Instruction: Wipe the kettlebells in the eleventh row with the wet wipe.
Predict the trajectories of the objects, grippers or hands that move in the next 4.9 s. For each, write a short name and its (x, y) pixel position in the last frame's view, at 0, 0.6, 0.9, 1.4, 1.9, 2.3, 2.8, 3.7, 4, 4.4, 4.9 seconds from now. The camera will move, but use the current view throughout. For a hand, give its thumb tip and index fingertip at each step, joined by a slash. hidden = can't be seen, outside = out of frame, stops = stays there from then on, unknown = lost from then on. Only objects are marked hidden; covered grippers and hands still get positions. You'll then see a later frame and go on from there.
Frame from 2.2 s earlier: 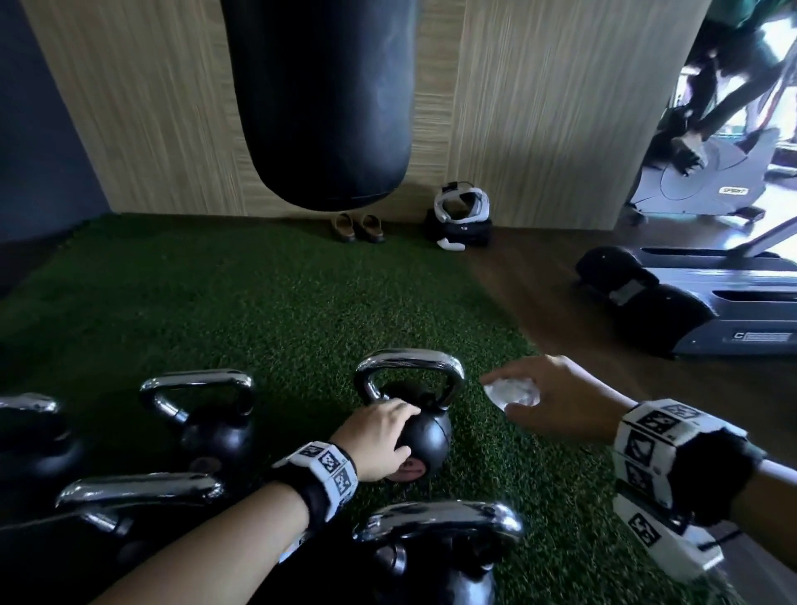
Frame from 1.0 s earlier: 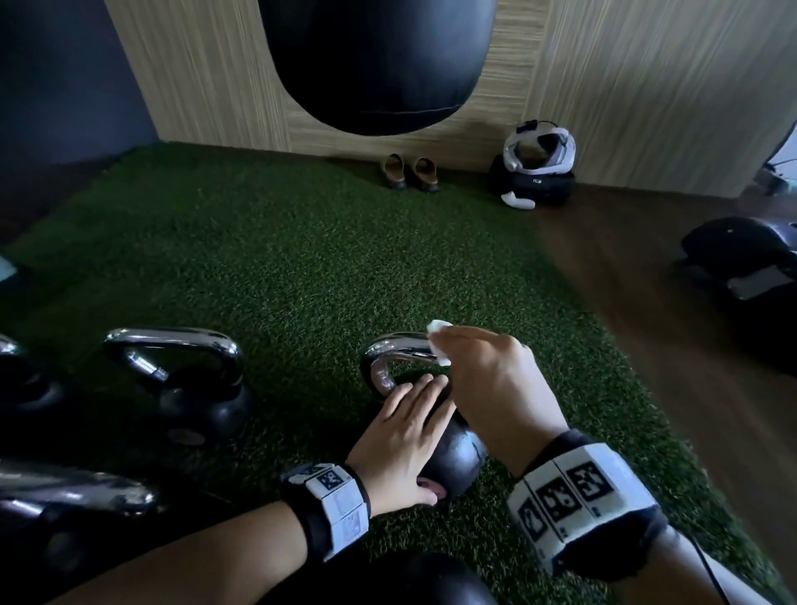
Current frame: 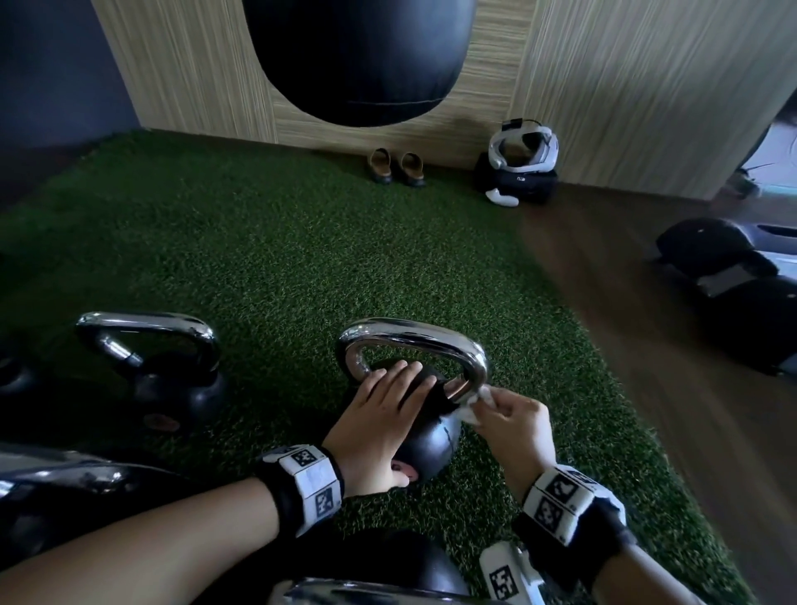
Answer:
white wet wipe: (473, 405) (453, 376) (436, 356) (431, 329) (352, 317) (336, 344) (341, 375) hidden hidden (416, 306) (408, 330)
left hand: (416, 480)/(427, 374) (430, 338)/(457, 372) (427, 338)/(454, 342) (416, 333)/(429, 309) (341, 312)/(347, 324) (328, 336)/(350, 336) (354, 371)/(361, 380) (402, 351)/(410, 349) (397, 321)/(400, 350) (415, 312)/(422, 313) (394, 337)/(405, 317)
right hand: (469, 395)/(463, 401) (448, 387)/(450, 359) (421, 374)/(465, 341) (443, 413)/(438, 377) (430, 405)/(441, 388) (430, 408)/(442, 388) (427, 412)/(451, 389) (408, 390)/(428, 359) (387, 392)/(422, 361) (395, 392)/(423, 361) (396, 392)/(425, 361)

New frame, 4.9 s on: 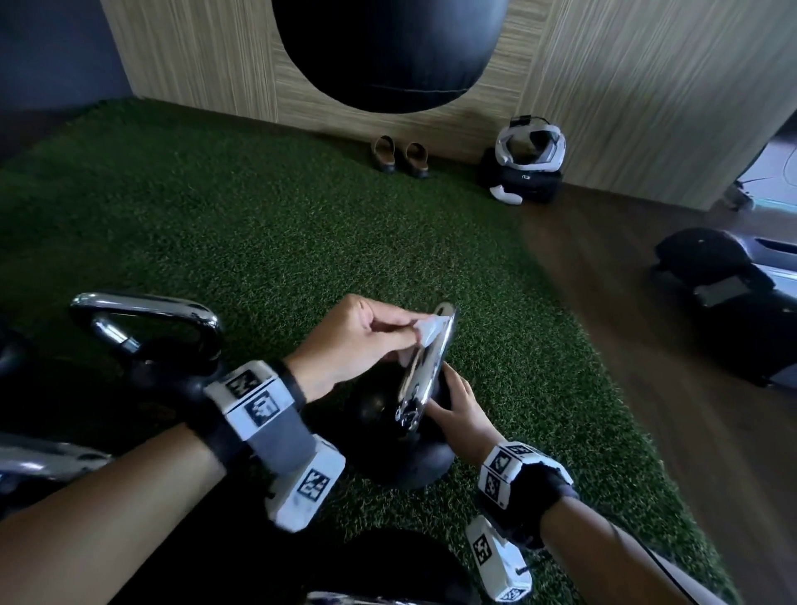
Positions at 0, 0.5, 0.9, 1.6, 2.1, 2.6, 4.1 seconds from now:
white wet wipe: (428, 329) (387, 403) (378, 432) (431, 307) (464, 350) (457, 325) (419, 431)
left hand: (413, 336)/(426, 316) (392, 400)/(407, 375) (384, 431)/(397, 405) (424, 297)/(431, 294) (369, 418)/(399, 341) (422, 462)/(413, 355) (419, 465)/(412, 360)
right hand: (410, 392)/(434, 359) (412, 393)/(436, 360) (409, 393)/(438, 362) (428, 332)/(441, 286) (458, 350)/(465, 349) (454, 333)/(452, 340) (418, 447)/(435, 425)

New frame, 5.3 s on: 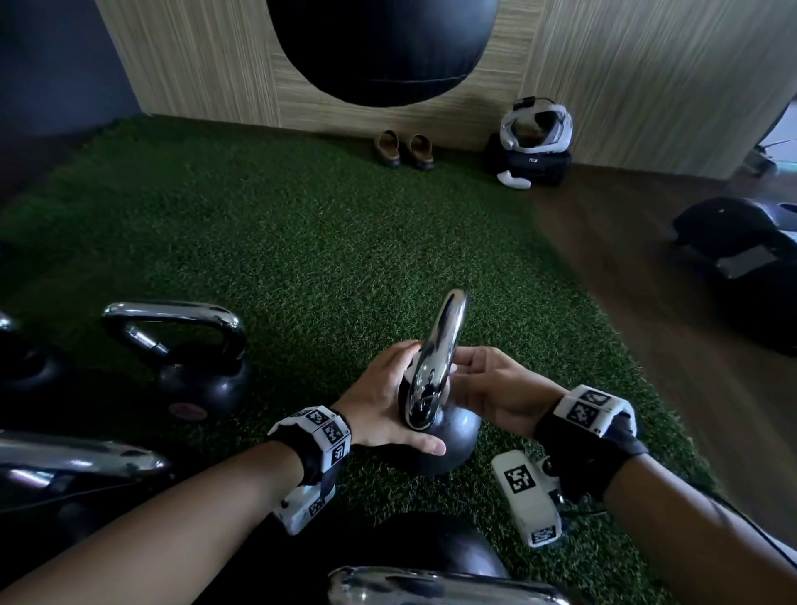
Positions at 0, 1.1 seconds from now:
right hand: (439, 386)/(419, 373) (472, 313)/(465, 322)

